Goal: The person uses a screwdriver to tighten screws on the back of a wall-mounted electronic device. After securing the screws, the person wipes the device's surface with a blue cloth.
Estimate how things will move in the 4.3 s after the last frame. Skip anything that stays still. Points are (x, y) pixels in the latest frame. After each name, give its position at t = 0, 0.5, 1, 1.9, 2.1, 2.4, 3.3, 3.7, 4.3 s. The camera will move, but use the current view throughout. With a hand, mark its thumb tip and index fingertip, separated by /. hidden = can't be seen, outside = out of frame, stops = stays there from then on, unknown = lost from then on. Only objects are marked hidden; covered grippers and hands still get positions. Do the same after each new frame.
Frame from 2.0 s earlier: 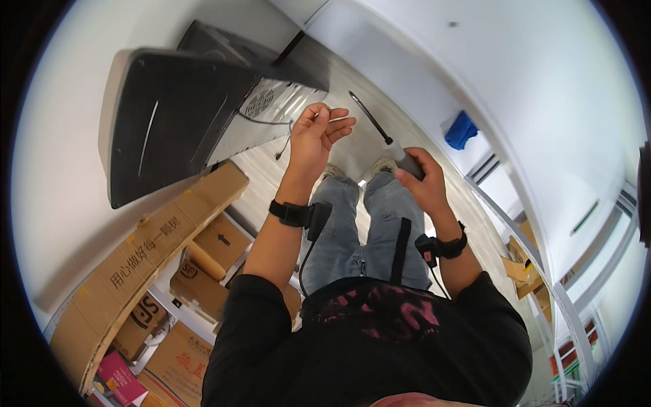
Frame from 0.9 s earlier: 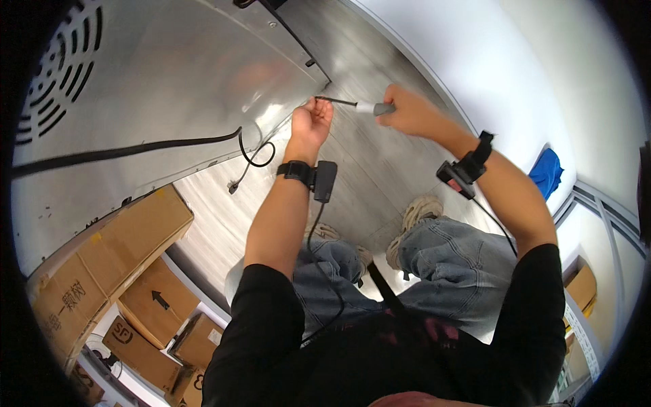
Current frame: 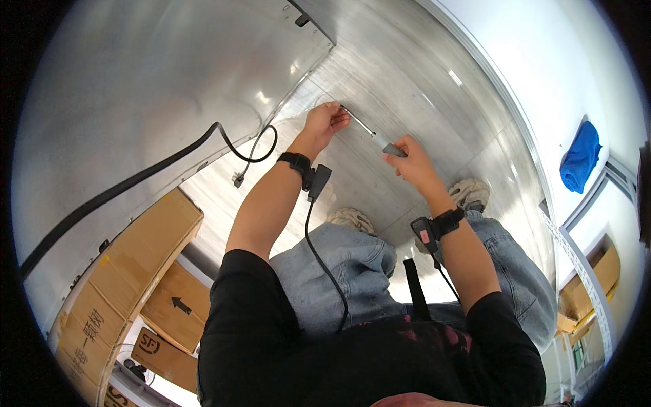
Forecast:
small metal screw: (343, 107) (343, 100) (337, 92) hidden hidden hidden hidden hidden hidden
left hand: (335, 105)/(340, 107) (336, 98)/(341, 98) (332, 85)/(335, 87) unknown
right hand: (385, 156)/(395, 151) (388, 156)/(400, 148) (398, 149)/(409, 134) unknown

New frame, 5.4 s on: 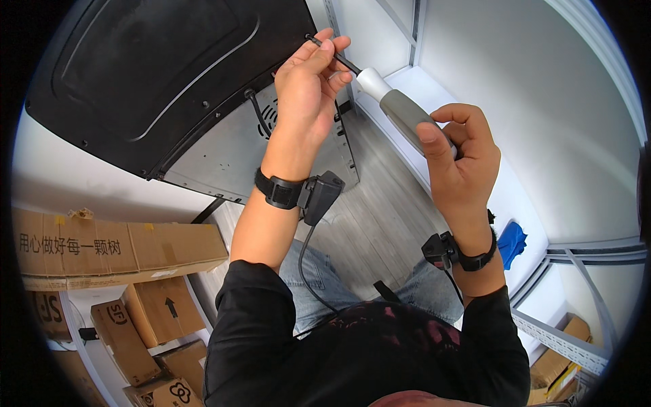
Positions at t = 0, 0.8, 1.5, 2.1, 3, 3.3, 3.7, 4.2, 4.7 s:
gray and white handled screwdriver: (373, 84) (370, 87) (365, 82) (370, 78) (370, 96) (370, 98) (370, 97) (369, 92) (357, 101)
left hand: (326, 41)/(329, 34) (319, 44)/(331, 35) (314, 44)/(330, 36) (311, 75)/(310, 77) (314, 62)/(313, 52) (312, 56)/(311, 51) (305, 53)/(305, 50) (299, 49)/(300, 41) (305, 41)/(301, 33)
right hand: (408, 128)/(438, 118) (401, 142)/(429, 122) (400, 134)/(426, 116) (397, 125)/(435, 102) (406, 131)/(417, 131) (415, 124)/(409, 129) (410, 130)/(405, 127) (394, 141)/(422, 111) (385, 152)/(392, 120)

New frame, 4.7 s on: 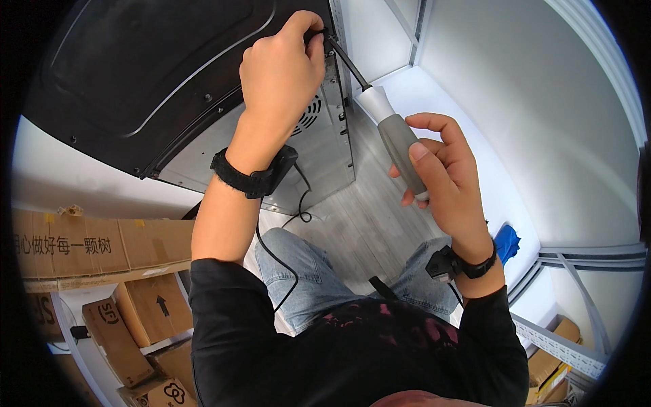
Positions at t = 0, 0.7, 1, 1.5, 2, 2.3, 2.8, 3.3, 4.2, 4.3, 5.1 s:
gray and white handled screwdriver: (374, 103) (386, 96) (388, 105) (407, 138) (405, 164) (404, 206) (603, 259) (630, 236) (628, 211) (627, 209) (635, 207)
left hand: (319, 35)/(316, 26) (320, 35)/(318, 28) (322, 35)/(321, 29) (316, 42)/(313, 42) (320, 118)/(314, 120) (270, 160)/(291, 168) (534, 33)/(546, 105) unknown
right hand: (403, 159)/(408, 124) (410, 155)/(437, 125) (427, 151)/(435, 135) (453, 174)/(455, 164) (452, 178)/(444, 173) (476, 216)/(465, 206) unknown

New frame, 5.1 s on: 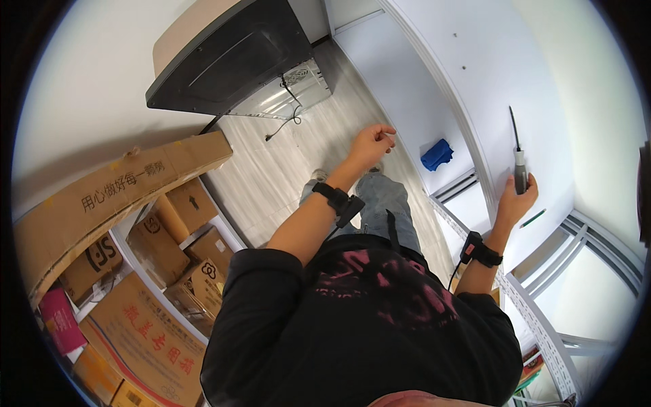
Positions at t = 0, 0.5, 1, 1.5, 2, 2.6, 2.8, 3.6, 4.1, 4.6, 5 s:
gray and white handled screwdriver: (520, 157) (528, 159) (552, 170) hidden hidden hidden hidden hidden hidden hidden hidden
blue cloth: (436, 155) (436, 155) (436, 155) (442, 156) (386, 108) (267, 114) (263, 95) (229, 68) (253, 41) (197, 77) (246, 41)
left hand: (391, 138)/(395, 133) (367, 145)/(371, 141) (401, 144)/(404, 143) (400, 140)/(402, 139) (369, 116)/(365, 106) (277, 128)/(266, 106) (243, 113)/(228, 109) (209, 95)/(209, 90) stops
right hand: (514, 177)/(530, 174) (508, 178)/(521, 176) (436, 154)/(437, 153) (435, 155)/(453, 165) (384, 120)/(400, 103) (271, 123)/(269, 107) (269, 103)/(264, 93) (227, 73)/(221, 66) (252, 44)/(247, 33) (205, 83)/(184, 83) (243, 46)/(233, 34)

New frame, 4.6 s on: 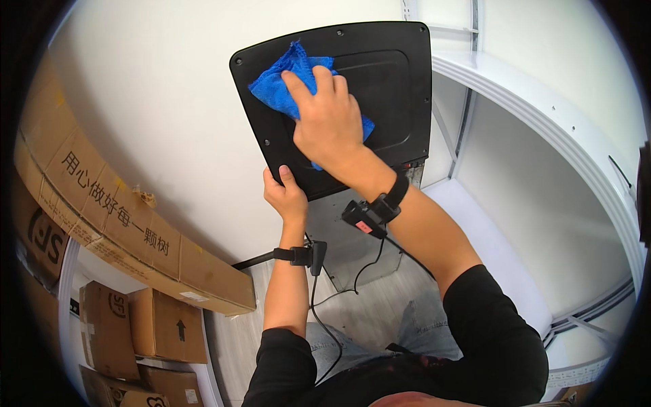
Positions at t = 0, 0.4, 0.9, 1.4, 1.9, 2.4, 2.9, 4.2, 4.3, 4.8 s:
blue cloth: (302, 95) (377, 84) (339, 84) (356, 83) (302, 105) (323, 154) (313, 127) (376, 171) (400, 164) (362, 186)
left hand: (283, 164)/(281, 165) (284, 163)/(284, 166) (279, 163)/(279, 165) (282, 163)/(281, 164) (282, 164)/(281, 164) (283, 164)/(284, 164) (283, 165)/(285, 166) (277, 167)/(281, 165) (277, 167)/(282, 164) (288, 181)/(282, 168)
right hand: (308, 110)/(290, 79) (371, 89)/(375, 56) (343, 94)/(332, 65) (349, 90)/(350, 55) (305, 121)/(293, 94) (331, 170)/(309, 149) (324, 133)/(298, 115) (383, 183)/(367, 156) (405, 174)/(392, 146) (361, 199)/(358, 167)

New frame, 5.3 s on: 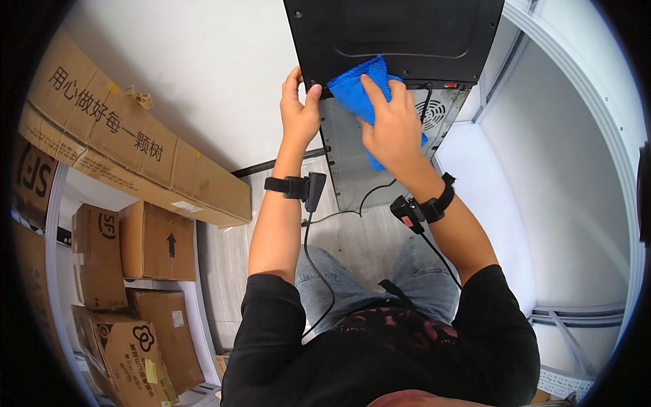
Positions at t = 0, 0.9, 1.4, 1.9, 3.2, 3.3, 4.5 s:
blue cloth: (369, 102) (412, 97) (463, 87) (460, 104) (457, 102) (458, 99) (378, 35)
left hand: (316, 84)/(304, 67) (306, 86)/(293, 68) (383, 98)/(393, 68) (391, 110)/(402, 80) (387, 114)/(398, 80) (388, 114)/(399, 80) (397, 118)/(401, 90)
right hand: (370, 118)/(366, 79) (407, 114)/(420, 76) (457, 97)/(469, 64) (455, 117)/(464, 83) (448, 113)/(467, 84) (448, 110)/(467, 81) (382, 55)/(366, 11)

